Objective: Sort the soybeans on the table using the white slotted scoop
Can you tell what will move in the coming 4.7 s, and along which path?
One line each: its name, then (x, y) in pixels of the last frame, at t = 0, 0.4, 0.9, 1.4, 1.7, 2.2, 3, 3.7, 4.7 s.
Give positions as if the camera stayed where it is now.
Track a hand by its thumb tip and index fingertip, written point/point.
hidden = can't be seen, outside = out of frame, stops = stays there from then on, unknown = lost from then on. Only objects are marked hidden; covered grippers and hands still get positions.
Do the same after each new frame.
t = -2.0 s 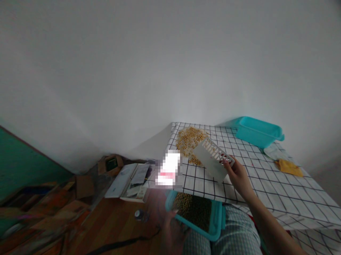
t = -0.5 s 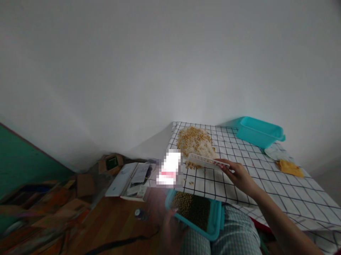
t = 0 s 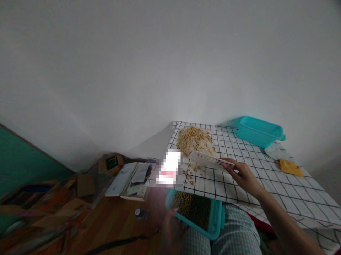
white slotted scoop: (210, 161) (216, 165) (217, 169) (217, 169) (216, 172) (214, 176) (214, 168) (217, 163) (211, 165)
right hand: (225, 166)/(218, 161) (231, 171)/(224, 164) (233, 174)/(224, 166) (233, 175)/(224, 167) (232, 178)/(223, 172) (230, 180)/(221, 173) (229, 173)/(221, 166) (231, 168)/(225, 163) (224, 169)/(218, 164)

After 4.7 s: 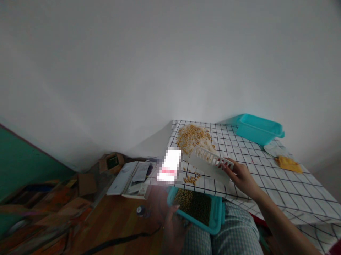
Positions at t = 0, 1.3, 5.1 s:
white slotted scoop: (210, 162) (207, 166) (216, 129)
right hand: (223, 166)/(217, 162) (221, 169)/(214, 164) (223, 128)/(221, 127)

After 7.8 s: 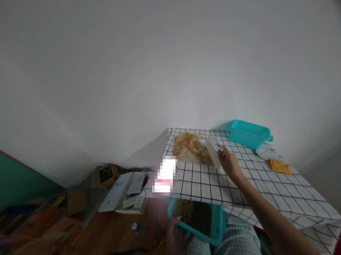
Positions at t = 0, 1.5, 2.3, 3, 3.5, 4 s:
white slotted scoop: (214, 151) (235, 174) (251, 192) (237, 190) (234, 186) (228, 184)
right hand: (220, 151)/(219, 146) (243, 180)/(243, 173) (262, 198)/(261, 197) (252, 196)/(249, 193) (247, 190)/(244, 188) (243, 186)/(239, 185)

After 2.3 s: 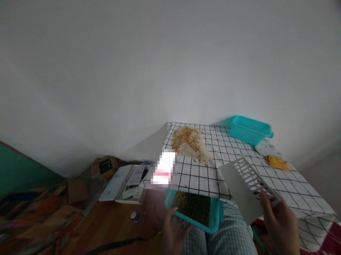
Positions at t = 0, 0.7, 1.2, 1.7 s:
white slotted scoop: (248, 187) (235, 184) (232, 180) (226, 178)
right hand: (259, 193)/(258, 192) (249, 191)/(246, 188) (244, 185)/(242, 183) (241, 181)/(237, 179)

